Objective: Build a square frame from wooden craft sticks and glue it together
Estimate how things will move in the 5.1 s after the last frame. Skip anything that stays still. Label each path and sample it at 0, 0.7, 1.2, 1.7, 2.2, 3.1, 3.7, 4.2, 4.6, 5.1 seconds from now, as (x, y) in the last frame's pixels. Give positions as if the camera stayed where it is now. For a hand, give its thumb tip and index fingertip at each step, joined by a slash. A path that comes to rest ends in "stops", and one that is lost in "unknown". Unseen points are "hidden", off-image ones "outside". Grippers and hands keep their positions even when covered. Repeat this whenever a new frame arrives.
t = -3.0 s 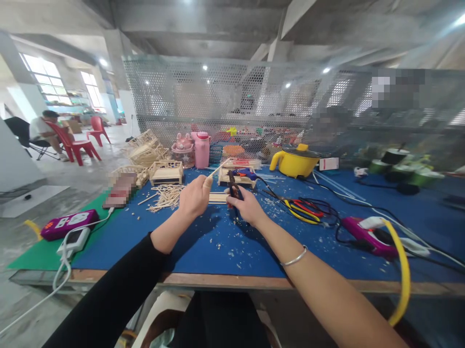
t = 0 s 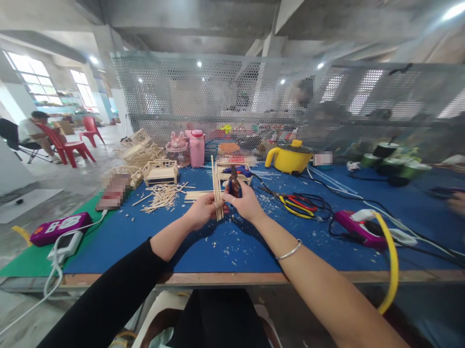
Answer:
blue-handled cutting pliers: (234, 184) (232, 185) (231, 188) (233, 186) (237, 179) (233, 179) (227, 180) (237, 184) (233, 185) (225, 191)
bundle of wooden craft sticks: (217, 193) (220, 199) (219, 201) (218, 199) (218, 183) (213, 191) (215, 195) (211, 196) (202, 189) (200, 188)
left hand: (253, 205)/(250, 205) (254, 212)/(255, 210) (254, 209)/(255, 214) (254, 209)/(255, 214) (237, 199)/(242, 196) unknown
right hand: (249, 200)/(251, 192) (249, 202)/(250, 195) (249, 202)/(250, 197) (249, 200)/(252, 195) (248, 186)/(255, 186) (243, 184)/(249, 179) (238, 188)/(244, 183) (253, 197)/(256, 192) (245, 200)/(249, 197) (239, 207)/(241, 203)

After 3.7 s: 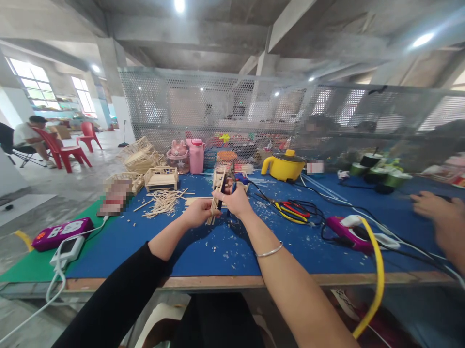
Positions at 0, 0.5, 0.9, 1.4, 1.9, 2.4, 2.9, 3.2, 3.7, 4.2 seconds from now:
blue-handled cutting pliers: (228, 188) (237, 191) (233, 193) (225, 198) (223, 198) (223, 196) (221, 197) (220, 198) (220, 199) (231, 198)
bundle of wooden craft sticks: (216, 202) (212, 203) (203, 196) (202, 195) (202, 194) (202, 192) (201, 192) (201, 194) (202, 195) (198, 205)
left hand: (247, 217)/(246, 217) (245, 212)/(242, 213) (240, 199)/(236, 201) (238, 197)/(234, 198) (237, 196)/(233, 197) (239, 195)/(234, 198) (230, 185)/(231, 187) (230, 185)/(232, 186) (230, 185)/(232, 188) (237, 195)/(234, 200)
right hand: (238, 196)/(244, 191) (252, 204)/(254, 200) (244, 207)/(248, 204) (238, 213)/(240, 210) (235, 213)/(235, 208) (234, 213)/(234, 205) (230, 215)/(235, 212) (228, 215)/(234, 212) (227, 216)/(234, 213) (252, 209)/(246, 199)

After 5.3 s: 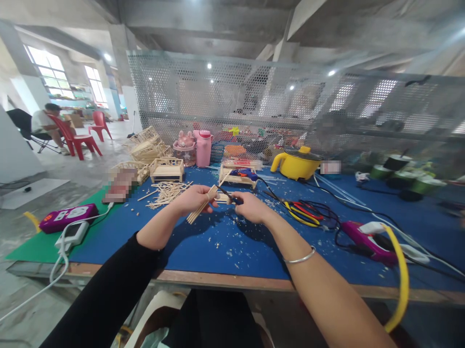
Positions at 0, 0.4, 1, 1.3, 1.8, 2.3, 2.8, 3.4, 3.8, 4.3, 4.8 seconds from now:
blue-handled cutting pliers: (232, 198) (231, 198) (230, 195) (229, 196) (227, 191) (240, 190) (225, 208) (241, 186) (253, 179) (209, 216) (207, 217)
bundle of wooden craft sticks: (203, 204) (202, 205) (203, 198) (206, 200) (204, 197) (207, 193) (201, 186) (202, 197) (189, 184) (199, 192) (200, 190)
left hand: (247, 201)/(243, 206) (245, 203)/(241, 207) (243, 198)/(238, 204) (246, 199)/(240, 208) (245, 194)/(242, 201) (244, 191)/(242, 196) (228, 192)/(228, 196) (230, 207)/(228, 210) (223, 178)/(226, 184) (227, 177)/(230, 183) (228, 179)/(230, 186)
right hand: (263, 214)/(252, 208) (262, 214)/(252, 207) (260, 212)/(252, 204) (257, 212)/(249, 206) (256, 208)/(251, 200) (269, 208)/(259, 202) (259, 220)/(251, 210) (267, 204)/(263, 194) (269, 189)/(269, 183) (232, 225)/(227, 220) (234, 218)/(225, 214)

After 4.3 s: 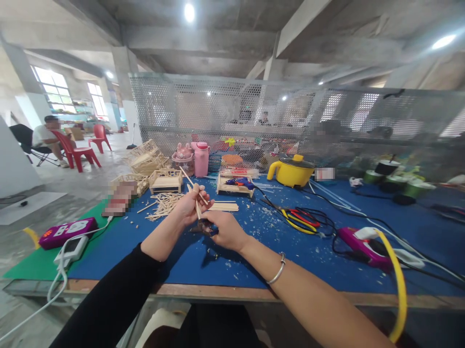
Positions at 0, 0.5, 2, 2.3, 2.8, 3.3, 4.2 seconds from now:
bundle of wooden craft sticks: (198, 203) (198, 202) (227, 212) (225, 206) (223, 201) (229, 205) (225, 205)
left hand: (224, 188)/(227, 194) (225, 190)/(228, 196) (259, 241)/(258, 235) (254, 232)/(252, 224) (227, 196)/(236, 199) (254, 216)/(257, 222) (257, 227)/(256, 228)
right hand: (230, 235)/(225, 231) (231, 229)/(223, 224) (242, 222)/(238, 217) (247, 210)/(246, 211) (240, 208)/(238, 207) (249, 209)/(248, 212) (246, 210)/(246, 217)

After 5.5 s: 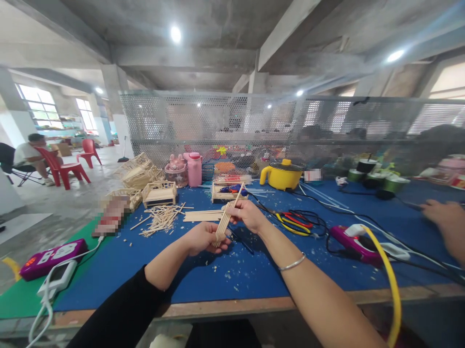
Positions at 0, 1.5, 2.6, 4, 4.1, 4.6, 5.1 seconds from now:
blue-handled cutting pliers: (239, 238) hidden (234, 230) (233, 213) (232, 214) stops
bundle of wooden craft sticks: (223, 225) (217, 228) (201, 213) (199, 218) (198, 220) (198, 225) (198, 225)
left hand: (256, 243)/(254, 240) (254, 228)/(255, 218) (237, 209)/(234, 212) (237, 216)/(234, 219) (237, 217)/(234, 221) (239, 224)/(234, 227) (238, 225)/(234, 229)
right hand: (249, 215)/(248, 217) (243, 217)/(242, 219) (262, 248)/(267, 231) (263, 228)/(248, 205) (264, 229)/(247, 207) (268, 229)/(247, 213) (267, 231)/(247, 216)

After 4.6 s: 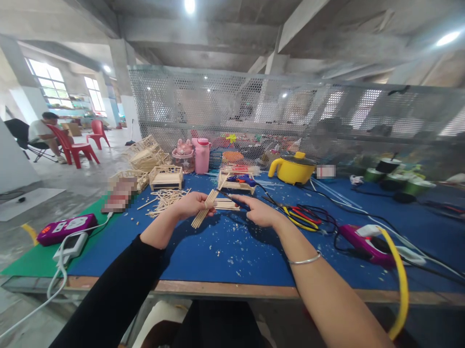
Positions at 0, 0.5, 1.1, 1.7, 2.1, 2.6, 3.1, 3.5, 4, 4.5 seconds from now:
blue-handled cutting pliers: (238, 202) (235, 201) (233, 204) (231, 203) (233, 204) (232, 204) (226, 200) (240, 187) (209, 199) (239, 198)
bundle of wooden craft sticks: (205, 209) (205, 209) (203, 209) (202, 208) (204, 210) (204, 210) (203, 204) (204, 203) (219, 226) (216, 216)
left hand: (246, 211)/(241, 214) (245, 212)/(241, 216) (243, 213)/(238, 216) (243, 212)/(237, 215) (244, 216)/(239, 217) (244, 215)/(238, 217) (244, 207)/(238, 211) (242, 205)/(239, 208) (253, 229)/(256, 231) (251, 215)/(252, 216)
right hand: (275, 220)/(254, 202) (273, 221)/(253, 205) (266, 223)/(251, 211) (259, 219)/(248, 210) (266, 223)/(250, 209) (261, 219)/(249, 210) (258, 213)/(255, 197) (266, 214)/(251, 200) (236, 212)/(235, 202) (259, 208)/(264, 200)

